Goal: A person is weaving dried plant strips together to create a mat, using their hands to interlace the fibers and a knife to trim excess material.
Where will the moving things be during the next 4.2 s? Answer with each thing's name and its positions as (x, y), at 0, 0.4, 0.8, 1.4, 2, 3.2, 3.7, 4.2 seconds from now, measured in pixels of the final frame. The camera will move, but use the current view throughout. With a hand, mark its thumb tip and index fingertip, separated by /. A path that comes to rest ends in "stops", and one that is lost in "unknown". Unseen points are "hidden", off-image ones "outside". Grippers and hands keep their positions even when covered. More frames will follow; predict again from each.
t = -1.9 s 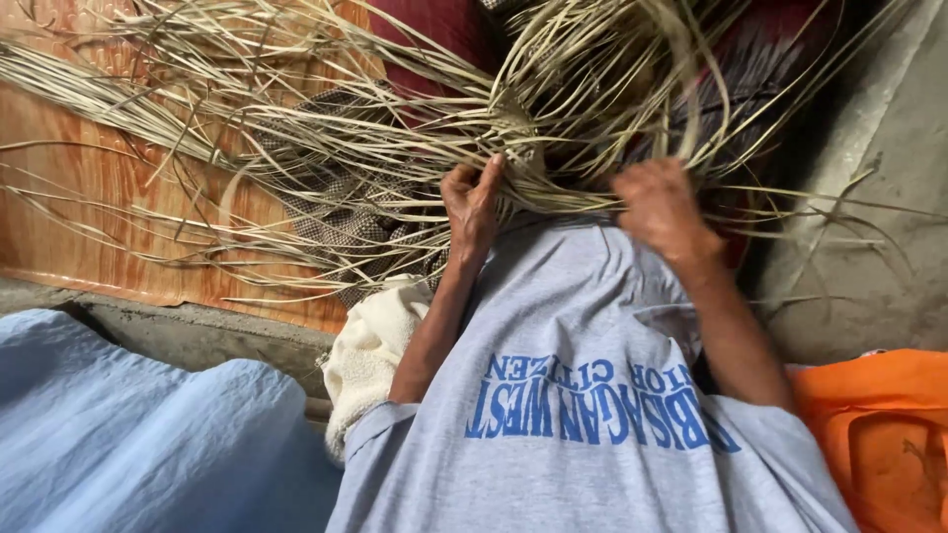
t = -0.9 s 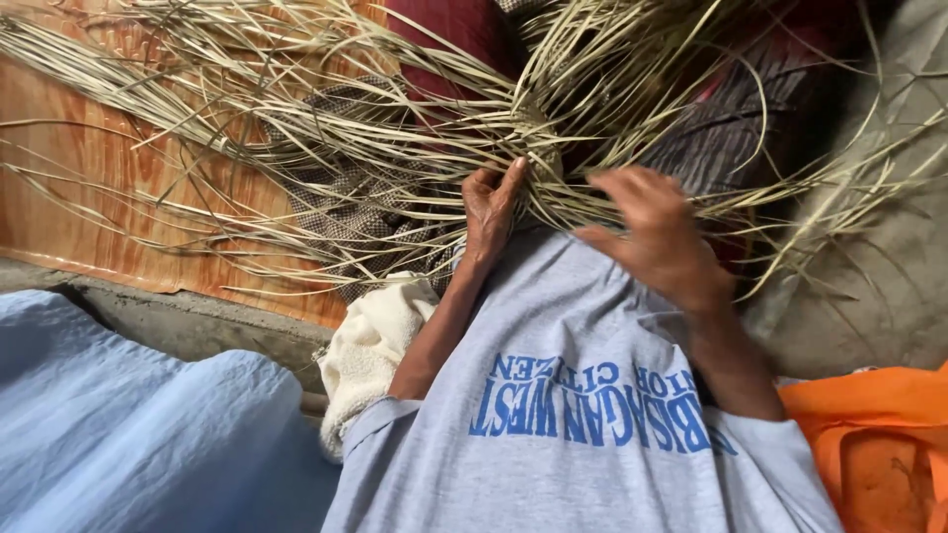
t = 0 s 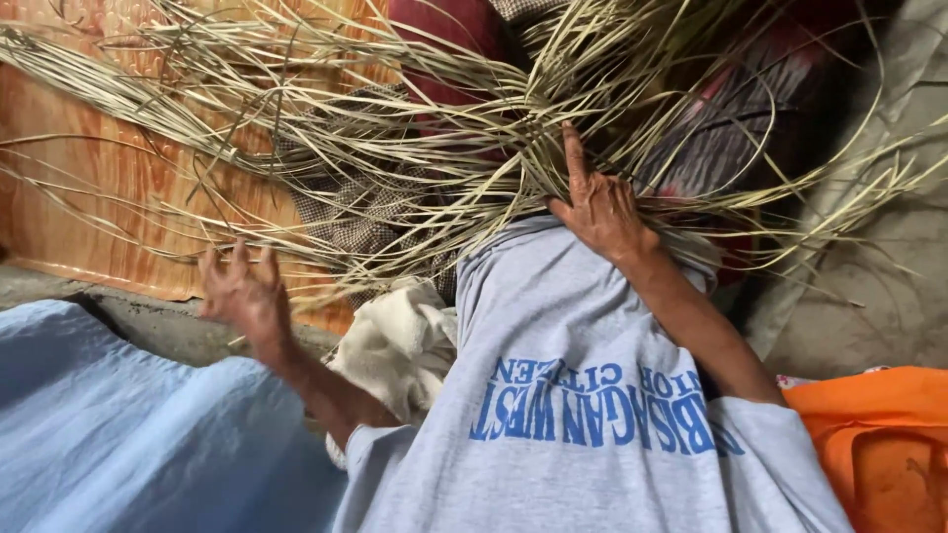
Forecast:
left hand: (275, 244)/(254, 242) (512, 174)/(511, 164) (467, 196)/(459, 203) (378, 235)/(380, 259) (495, 169)/(471, 154) (542, 161)/(532, 166) (541, 163)/(528, 162) (553, 161)/(545, 177)
right hand: (553, 205)/(565, 128) (554, 205)/(566, 130) (553, 203)/(561, 125) (556, 208)/(561, 134) (548, 213)/(555, 133) (548, 178)/(537, 160) (541, 163)/(539, 155) (394, 315)/(394, 323)

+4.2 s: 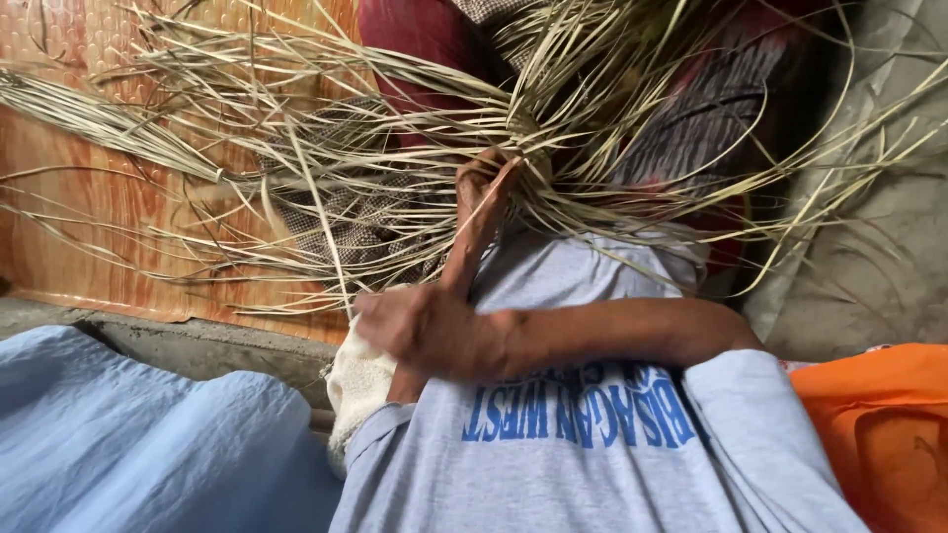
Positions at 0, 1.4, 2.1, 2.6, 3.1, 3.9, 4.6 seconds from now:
partly woven mat of dried plant strips: (526, 148) (489, 148) stops
left hand: (528, 159)/(522, 176) (475, 151)/(474, 177) (467, 220)/(457, 204) (459, 167)/(457, 173) (454, 181)/(459, 176) (468, 177)/(468, 184) (458, 179)/(464, 182)
right hand: (381, 321)/(381, 330) (493, 224)/(505, 144) (504, 214)/(512, 137) (508, 214)/(513, 138) (507, 215)/(511, 142) (512, 214)/(510, 143) (861, 156)/(852, 140)

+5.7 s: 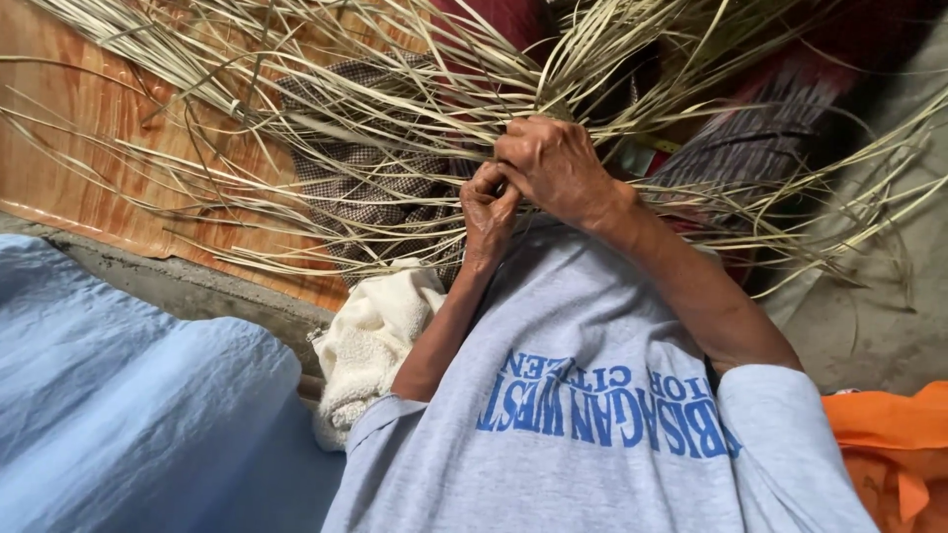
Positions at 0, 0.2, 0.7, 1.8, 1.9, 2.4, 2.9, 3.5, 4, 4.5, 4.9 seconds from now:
right hand: (501, 165)/(512, 162) (504, 202)/(523, 206) (538, 230)/(546, 237) (553, 196)/(560, 193) (552, 200)/(557, 199) (497, 176)/(495, 171) (548, 155)/(547, 163) (572, 159)/(580, 158) (489, 167)/(517, 164) (542, 214)/(556, 209) (560, 194)/(549, 192)

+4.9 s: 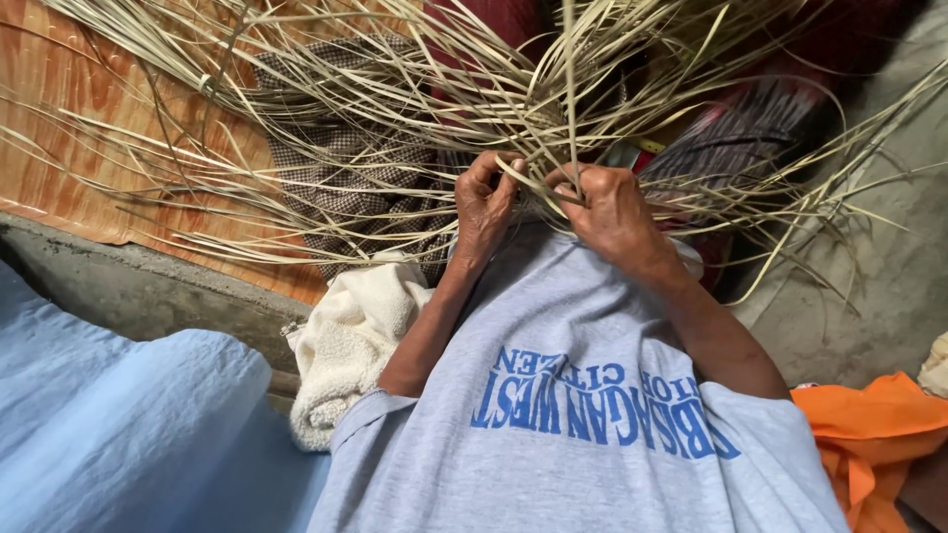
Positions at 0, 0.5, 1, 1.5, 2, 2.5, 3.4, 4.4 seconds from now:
right hand: (561, 192)/(550, 190) (545, 184)/(550, 179) (516, 154)/(520, 152) (537, 138)/(549, 153) (502, 149)/(542, 150) (496, 148)/(521, 149) (546, 202)/(556, 197) (555, 189)/(563, 186)

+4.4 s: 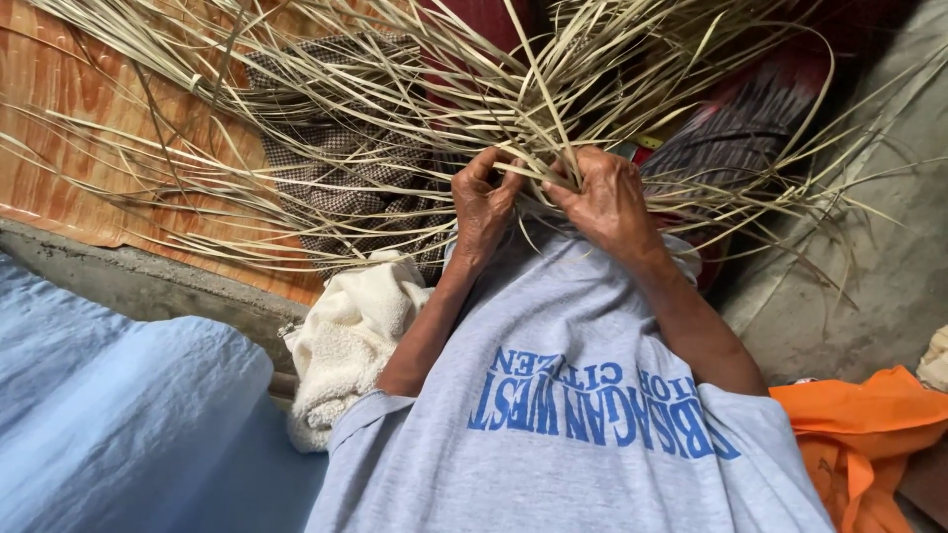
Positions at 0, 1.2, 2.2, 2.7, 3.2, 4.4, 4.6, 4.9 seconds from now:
right hand: (551, 186)/(559, 183) (520, 190)/(508, 153) (504, 142)/(521, 141) (493, 136)/(504, 139) (529, 191)/(546, 181) (506, 169)/(543, 166) (549, 138)/(565, 97) (550, 191)/(583, 102)

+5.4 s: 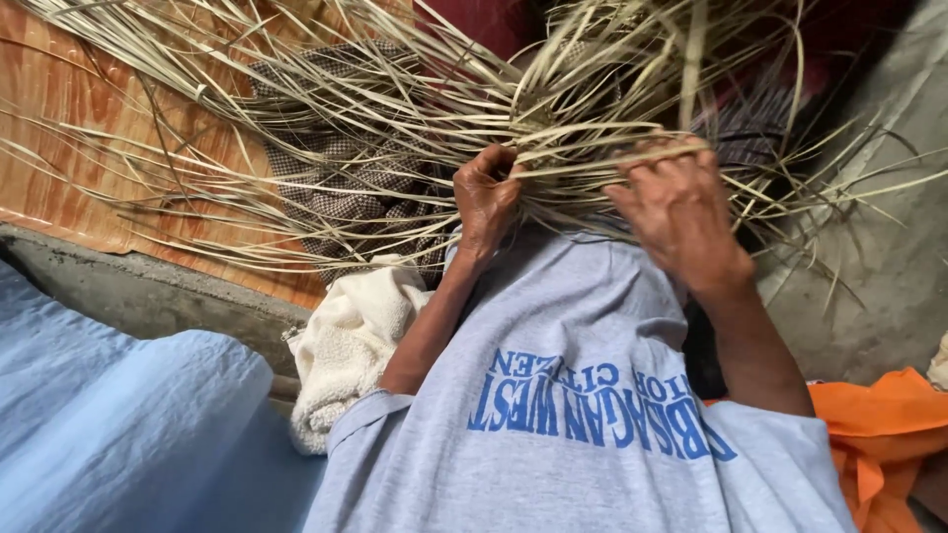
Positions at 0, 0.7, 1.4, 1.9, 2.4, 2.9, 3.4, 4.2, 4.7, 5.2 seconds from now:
left hand: (527, 163)/(523, 163) (525, 157)/(518, 139) (549, 132)/(551, 130) (464, 22)/outside (538, 64)/(556, 30) outside (321, 149)/(314, 145) (490, 145)/(483, 168) (503, 156)/(503, 165) (510, 155)/(492, 178)
right hand: (604, 188)/(628, 165) (544, 227)/(538, 165) (560, 199)/(541, 168) (587, 190)/(567, 153) (613, 208)/(607, 202) (610, 214)/(605, 210) (608, 211)/(596, 202) (782, 268)/(775, 257) (778, 321)/(806, 227) (823, 254)/(935, 188)

